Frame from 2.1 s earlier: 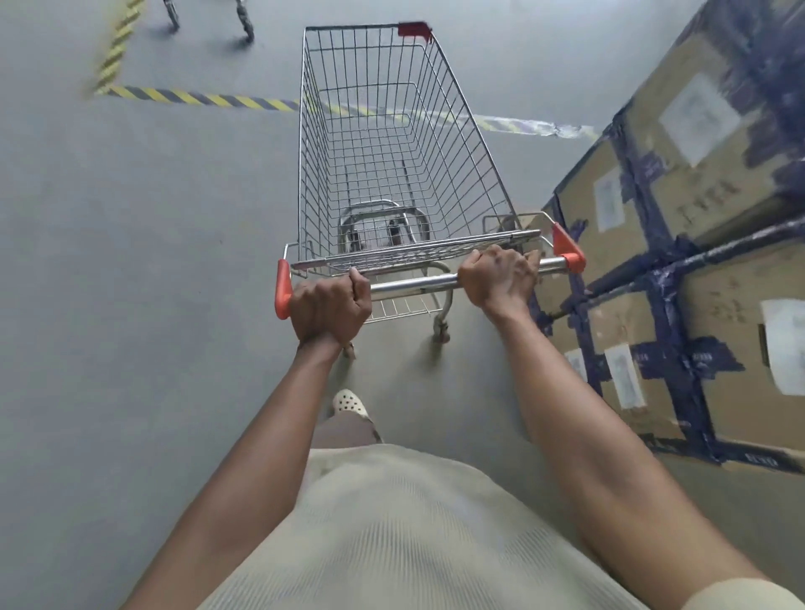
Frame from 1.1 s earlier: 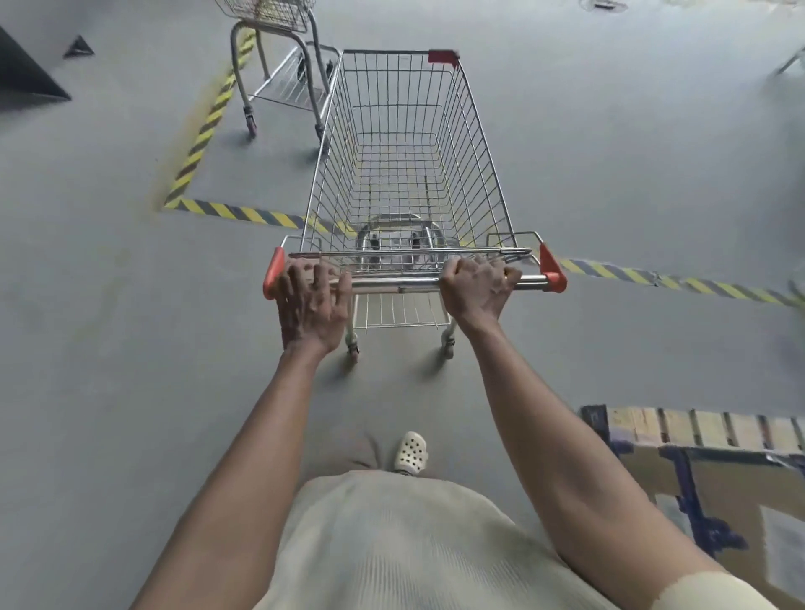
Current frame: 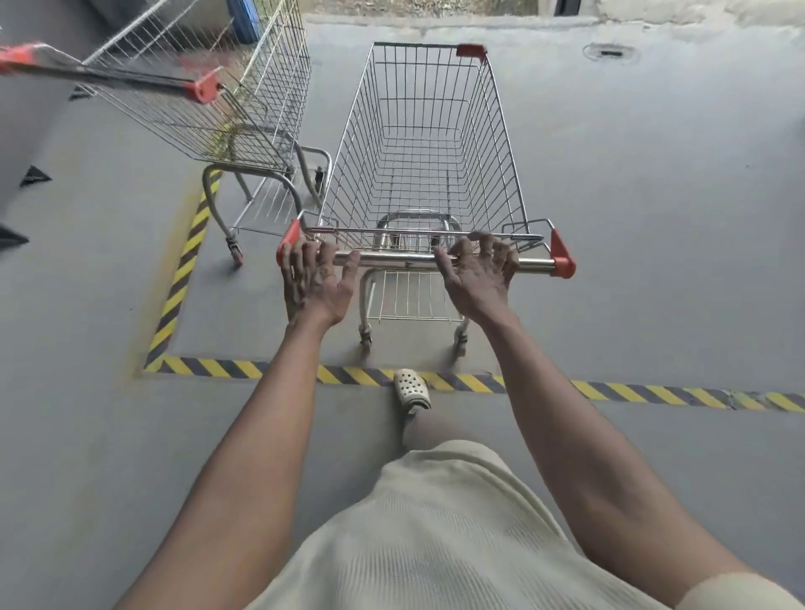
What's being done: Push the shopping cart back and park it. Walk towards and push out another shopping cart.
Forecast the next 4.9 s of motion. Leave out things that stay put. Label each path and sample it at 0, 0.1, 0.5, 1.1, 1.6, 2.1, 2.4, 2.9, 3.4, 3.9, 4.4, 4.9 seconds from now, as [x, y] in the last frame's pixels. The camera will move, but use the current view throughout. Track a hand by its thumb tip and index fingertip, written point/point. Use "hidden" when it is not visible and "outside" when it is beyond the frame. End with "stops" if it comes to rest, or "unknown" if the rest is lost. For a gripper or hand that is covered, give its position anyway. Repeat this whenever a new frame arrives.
wire shopping cart with red front-right corner cap: [421, 179] [420, 145] [390, 75] [373, 91] [373, 91] hidden hidden hidden hidden hidden hidden hidden
left hand: [353, 254]/[334, 256] [353, 221]/[335, 225] [343, 165]/[325, 129] [302, 313]/[306, 315] [304, 591]/[313, 586] outside outside unknown
right hand: [440, 253]/[453, 257] [436, 217]/[449, 227] [421, 124]/[439, 139] [324, 245]/[327, 238] [287, 563]/[294, 557] outside outside unknown

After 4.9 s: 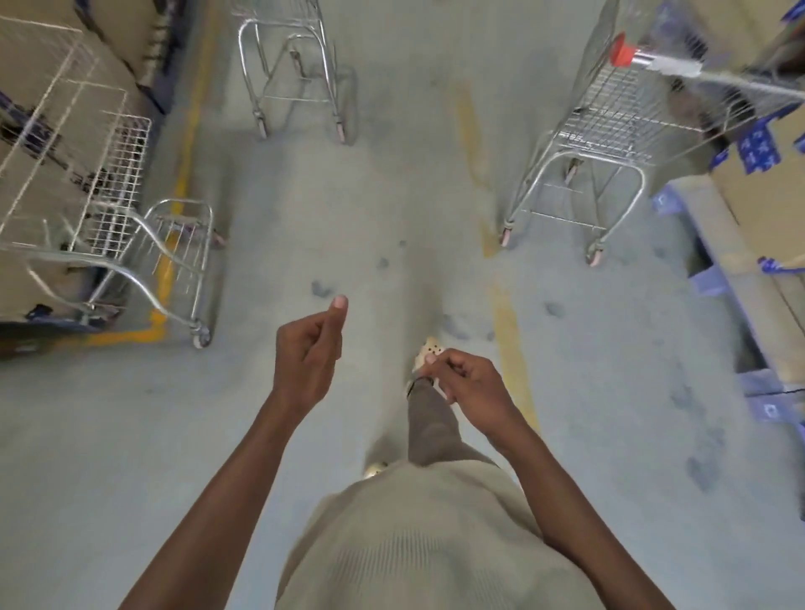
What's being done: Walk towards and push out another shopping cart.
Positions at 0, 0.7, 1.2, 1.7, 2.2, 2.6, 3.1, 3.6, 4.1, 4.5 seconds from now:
wire shopping cart with red front-left corner cap: [94, 182] [94, 182] [94, 182] [94, 182] [94, 182] [94, 182] outside outside outside outside
left hand: [340, 301]/[329, 359] [284, 177]/[278, 211] [58, 269]/[36, 278] outside outside outside outside outside outside outside
right hand: [428, 359]/[423, 380] [306, 137]/[333, 159] [61, 246]/[61, 252] outside outside outside outside outside outside outside

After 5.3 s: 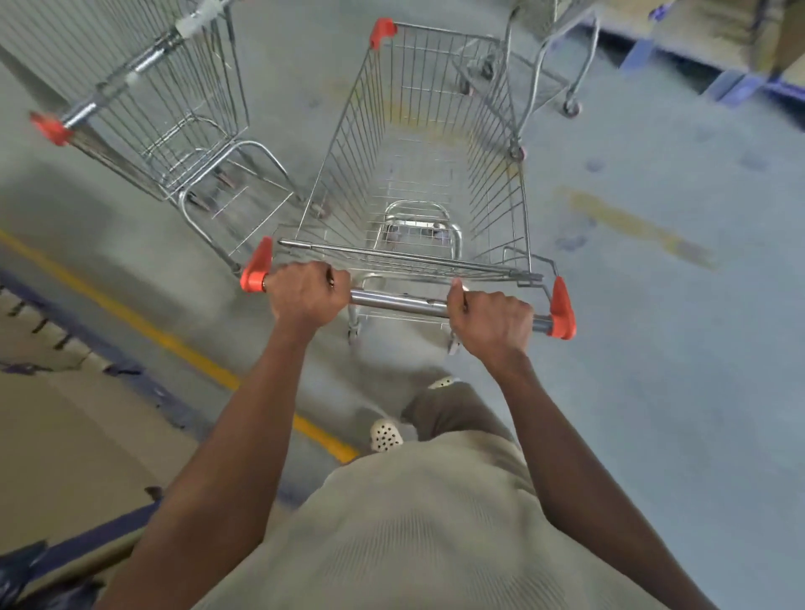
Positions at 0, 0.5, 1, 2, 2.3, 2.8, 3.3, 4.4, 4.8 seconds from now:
wire shopping cart with red front-left corner cap: [421, 182] [475, 139] [530, 110] [703, 126] [774, 142] outside outside outside outside
left hand: [329, 270]/[319, 291] [367, 162]/[356, 183] [433, 100]/[417, 118] [615, 32]/[594, 45] [703, 45]/[675, 59] outside outside outside outside
right hand: [459, 280]/[468, 308] [475, 199]/[481, 233] [532, 151]/[529, 187] [659, 117]/[638, 140] [749, 135]/[721, 160] outside outside outside outside

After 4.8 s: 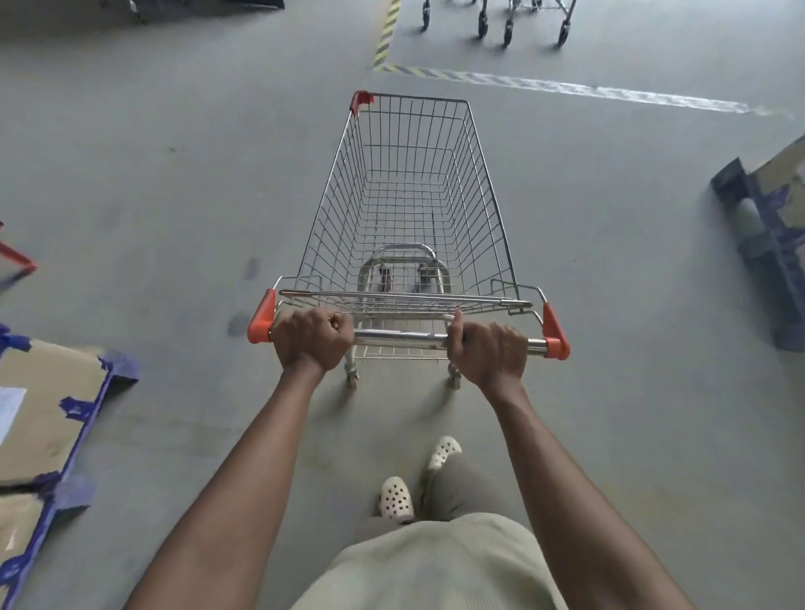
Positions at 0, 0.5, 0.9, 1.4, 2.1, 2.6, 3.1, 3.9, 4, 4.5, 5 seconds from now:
wire shopping cart with red front-left corner cap: [405, 224] [374, 82] [350, 5] outside outside outside outside outside outside outside outside
left hand: [340, 313]/[332, 332] [316, 145]/[311, 170] [301, 64]/[297, 87] outside/[269, 9] outside outside outside outside outside outside outside
right hand: [463, 314]/[469, 346] [415, 153]/[423, 186] [389, 68]/[397, 99] outside/[350, 19] outside outside outside outside outside outside outside

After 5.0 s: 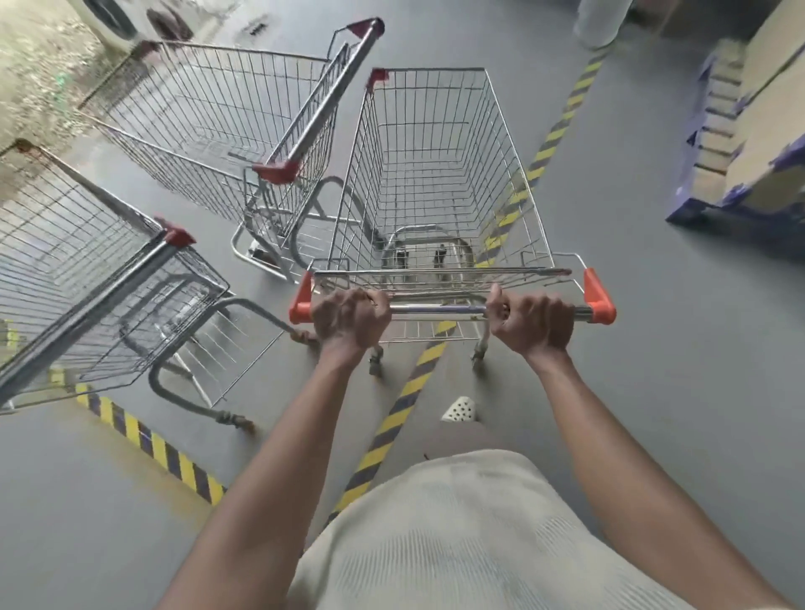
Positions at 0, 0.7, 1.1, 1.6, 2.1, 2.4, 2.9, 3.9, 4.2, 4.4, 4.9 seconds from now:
wire shopping cart with red front-left corner cap: [430, 199] [454, 99] [459, 51] [444, 23] [418, 16] [404, 14] [381, 10] [364, 12] [350, 13] [344, 15] [343, 18]
left hand: [373, 289]/[361, 322] [447, 136]/[437, 174] [499, 58]/[491, 92] [499, 18]/[499, 51] [497, 0]/[498, 38] outside/[492, 23] outside/[479, 0] outside outside outside outside
right hand: [500, 286]/[514, 313] [545, 118]/[544, 140] [541, 49]/[541, 70] [531, 11]/[531, 23] outside/[519, 1] outside outside outside outside outside outside

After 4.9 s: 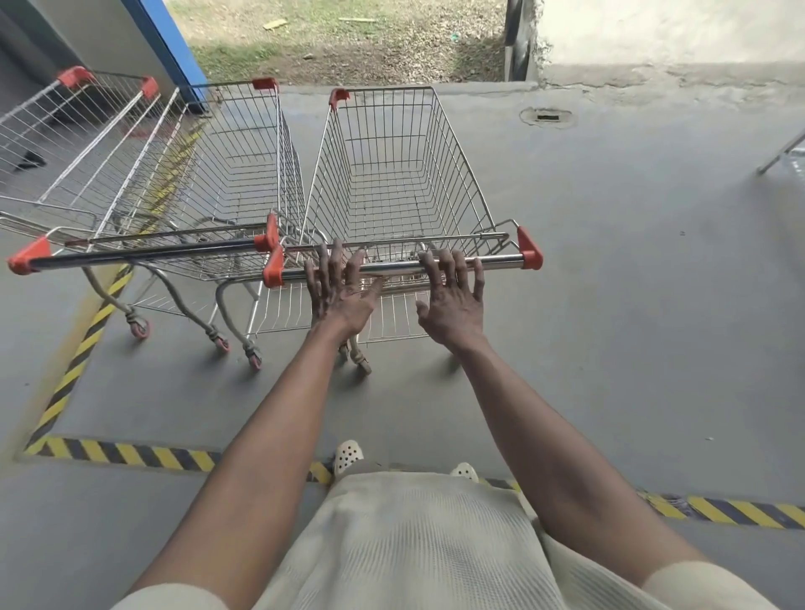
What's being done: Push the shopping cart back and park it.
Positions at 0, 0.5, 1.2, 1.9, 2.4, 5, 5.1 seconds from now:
wire shopping cart with red front-left corner cap: [390, 195] [394, 229] [394, 229] hidden hidden hidden hidden
left hand: [382, 283]/[358, 247] [364, 365]/[339, 315] [109, 584]/[113, 579] outside outside unknown
right hand: [421, 300]/[428, 252] [384, 339]/[404, 291] [151, 519]/[159, 506] outside outside unknown

